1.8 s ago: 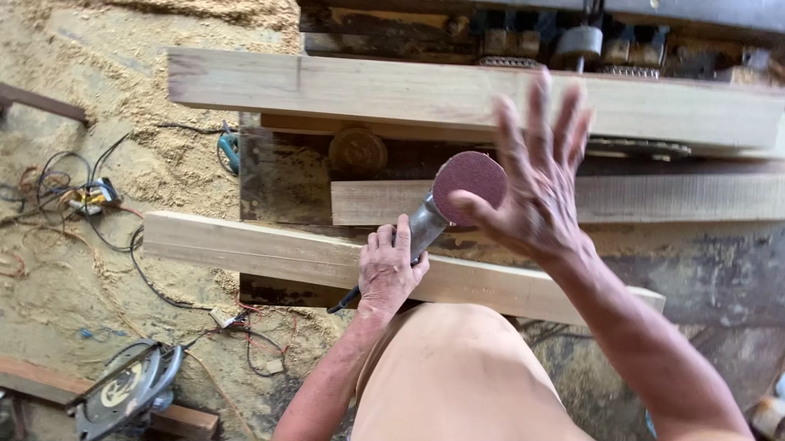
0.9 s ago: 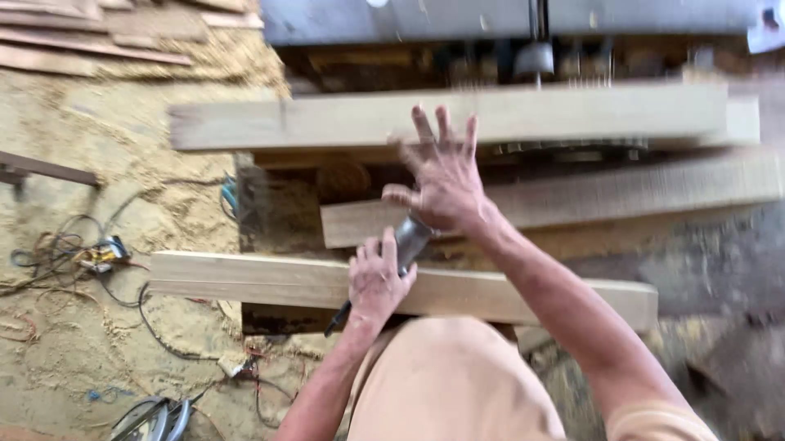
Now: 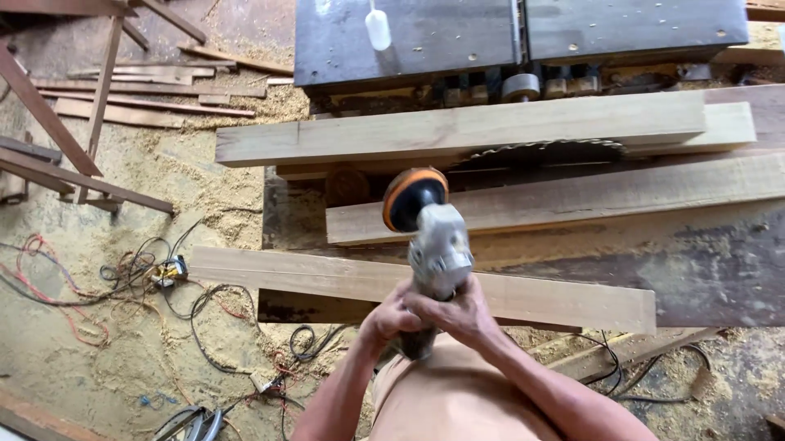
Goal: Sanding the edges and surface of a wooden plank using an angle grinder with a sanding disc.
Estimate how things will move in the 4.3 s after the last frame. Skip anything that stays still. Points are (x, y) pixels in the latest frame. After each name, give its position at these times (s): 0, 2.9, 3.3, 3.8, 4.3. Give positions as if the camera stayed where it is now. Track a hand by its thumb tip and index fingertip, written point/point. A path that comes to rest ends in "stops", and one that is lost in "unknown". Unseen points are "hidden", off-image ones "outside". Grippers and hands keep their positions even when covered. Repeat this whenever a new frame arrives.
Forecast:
angle grinder with orange sanding pad: (435, 260) outside (478, 379) (475, 358) (472, 358)
round dark brown abrasive disc: (347, 189) (429, 290) (431, 291) stops
left hand: (427, 330)/(448, 291) (414, 309)/(415, 301) stops
right hand: (395, 304)/(404, 282) outside/(522, 406) (487, 377)/(464, 357) (481, 357)/(461, 343) (479, 357)/(459, 344)

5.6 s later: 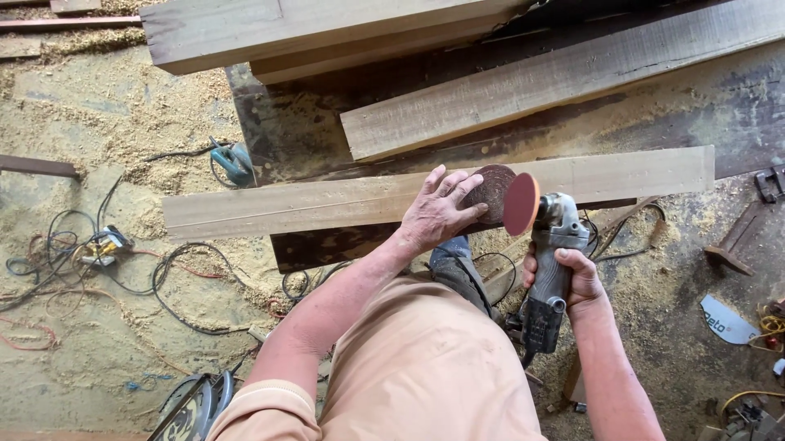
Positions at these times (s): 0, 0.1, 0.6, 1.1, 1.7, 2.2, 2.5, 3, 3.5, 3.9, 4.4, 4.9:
angle grinder with orange sanding pad: (552, 256) (558, 253) (545, 251) (546, 251) (551, 257) (559, 262) (694, 314) (712, 337) (661, 263) (496, 223) (641, 203) (759, 200)
long pale wooden plank: (435, 196) (435, 196) (435, 196) (435, 196) (435, 196) (435, 196) (435, 196) (435, 196) (456, 210) (420, 210) (409, 218) (421, 221)
round dark brown abrasive disc: (492, 194) (493, 193) (489, 193) (489, 194) (492, 195) (494, 197) (443, 49) hidden hidden hidden hidden hidden
left hand: (476, 218)/(483, 207) (476, 219)/(484, 207) (478, 219)/(481, 206) (478, 219)/(481, 206) (477, 220)/(481, 207) (482, 222)/(481, 209) (383, 81)/(411, 75) outside (470, 160)/(469, 151) (383, 186)/(369, 172) (385, 181)/(372, 179) (382, 182)/(372, 181)
right hand: (559, 254)/(529, 247) (561, 253)/(530, 245) (550, 250)/(522, 244) (550, 250)/(522, 244) (557, 258)/(528, 249) (558, 264)/(532, 260) (705, 318)/(674, 292) (717, 315)/(699, 304) (635, 280)/(645, 267) (498, 256)/(520, 234) (617, 227)/(626, 217) (727, 211)/(732, 206)

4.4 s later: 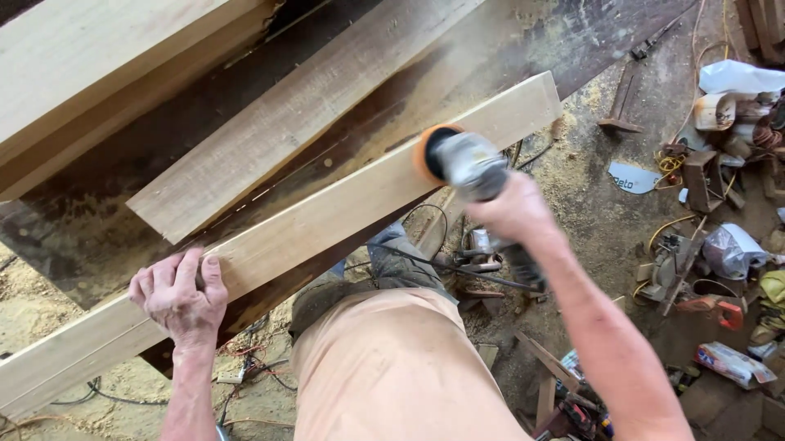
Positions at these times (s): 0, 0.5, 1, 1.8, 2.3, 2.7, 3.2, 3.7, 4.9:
angle grinder with orange sanding pad: (478, 178) (587, 125) (515, 164) (457, 175) (566, 123) (595, 126) (522, 174) (521, 176) (456, 196)
long pale wooden plank: (294, 239) (309, 235) (309, 235) (296, 236) (312, 232) (321, 227) (315, 232) (305, 236) (314, 235)
right hand: (463, 213)/(472, 193) (563, 145)/(568, 136) (495, 196)/(505, 180) (440, 211)/(458, 192) (547, 149)/(550, 139) (570, 145)/(577, 138) (503, 204)/(511, 188) (505, 204)/(514, 193) (435, 233)/(455, 213)

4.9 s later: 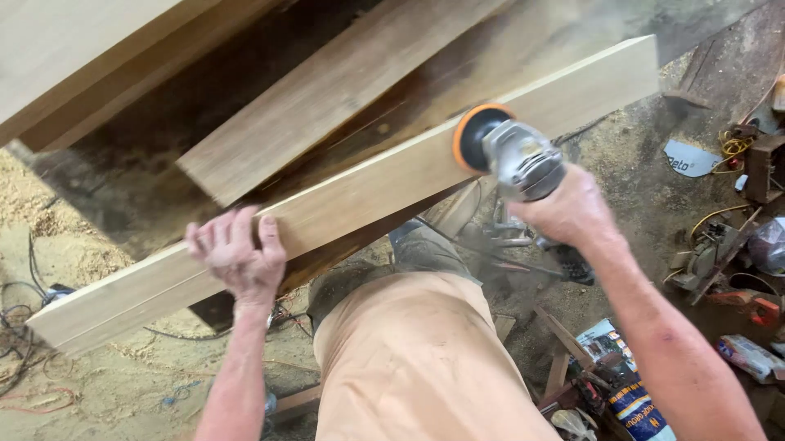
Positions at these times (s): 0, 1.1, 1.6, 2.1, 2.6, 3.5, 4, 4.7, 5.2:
angle grinder with orange sanding pad: (530, 172) (503, 167) (629, 108) (695, 90) (625, 139) (382, 238) (404, 216) (580, 139) (675, 90)
long pale wooden plank: (356, 196) (343, 209) (363, 199) (380, 194) (366, 199) (334, 204) (338, 209) (364, 198) (390, 186)
left hand: (263, 216)/(254, 209) (193, 255)/(176, 245) (187, 258)/(171, 249) (186, 258)/(170, 254) (189, 258)/(172, 248) (195, 256)/(177, 248) (196, 256)/(176, 246) (187, 255)/(174, 247) (186, 259)/(169, 253)
right hand: (501, 210)/(524, 190) (479, 202)/(494, 183) (593, 136)/(603, 120) (659, 113)/(670, 98) (592, 165)/(608, 146) (360, 277)/(393, 252) (382, 252)/(418, 227) (551, 170)/(563, 154) (641, 116)/(654, 99)

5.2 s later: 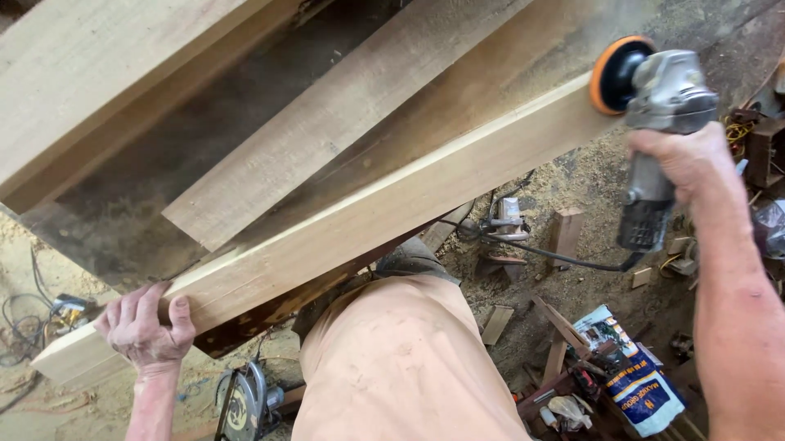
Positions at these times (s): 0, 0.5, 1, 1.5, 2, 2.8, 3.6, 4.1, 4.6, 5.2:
angle grinder with orange sanding pad: (662, 120) (614, 155) (392, 242) (290, 288) (520, 188) (414, 237) (383, 269) (518, 183) (443, 227) (279, 315)
long pale wooden plank: (380, 208) (363, 218) (316, 242) (282, 264) (341, 224) (431, 185) (386, 226) (414, 200) (411, 197) (378, 237)
left hand: (181, 297)/(164, 288) (180, 295)/(164, 286) (150, 305)/(151, 286) (146, 340)/(105, 314) (181, 335)/(113, 304) (278, 325)/(224, 291) (167, 346)/(173, 329) (162, 353)/(171, 329) (164, 343)/(169, 321) (177, 354)/(175, 324)
right hand: (628, 145)/(641, 127) (582, 182)/(596, 164) (371, 283)/(397, 257) (285, 328)/(314, 296) (495, 218)/(510, 198) (400, 287)/(423, 259) (361, 307)/(385, 284) (493, 212)/(507, 190) (421, 263)/(441, 244) (276, 354)/(302, 319)

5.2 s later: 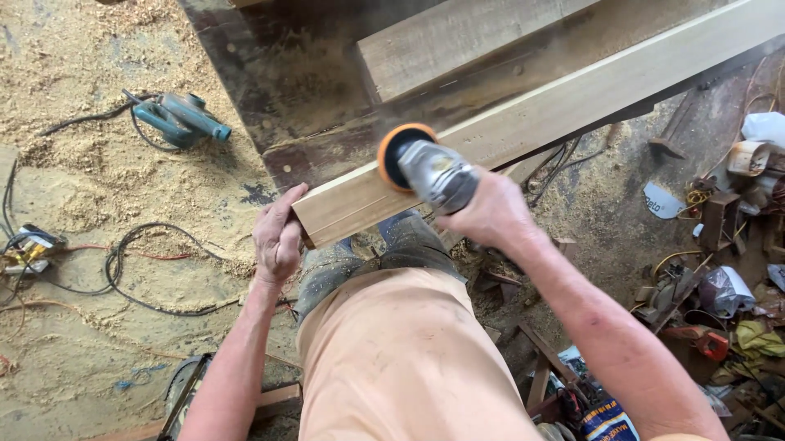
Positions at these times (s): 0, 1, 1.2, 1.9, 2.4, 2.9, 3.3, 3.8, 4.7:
angle grinder with orange sanding pad: (439, 179) (632, 121) (676, 97) (681, 108) (500, 179) (494, 192) (618, 151) (461, 181) (350, 222)
long pale wooden plank: (570, 104) (558, 115) (563, 112) (564, 115) (555, 112) (550, 118) (546, 120) (526, 128) (491, 149)
left hand: (295, 222)/(303, 188) (332, 241)/(305, 197) (320, 244)/(300, 194) (311, 242)/(296, 197) (332, 231)/(302, 193) (339, 235)/(303, 192) (329, 230)/(304, 194) (324, 253)/(305, 193) (324, 251)/(300, 194)
right hand: (430, 216)/(456, 192) (602, 145)/(613, 136) (649, 124)/(655, 111) (658, 137)/(664, 120) (485, 223)/(505, 198) (473, 232)/(495, 211) (590, 175)/(602, 159) (444, 225)/(461, 204) (354, 264)/(374, 231)

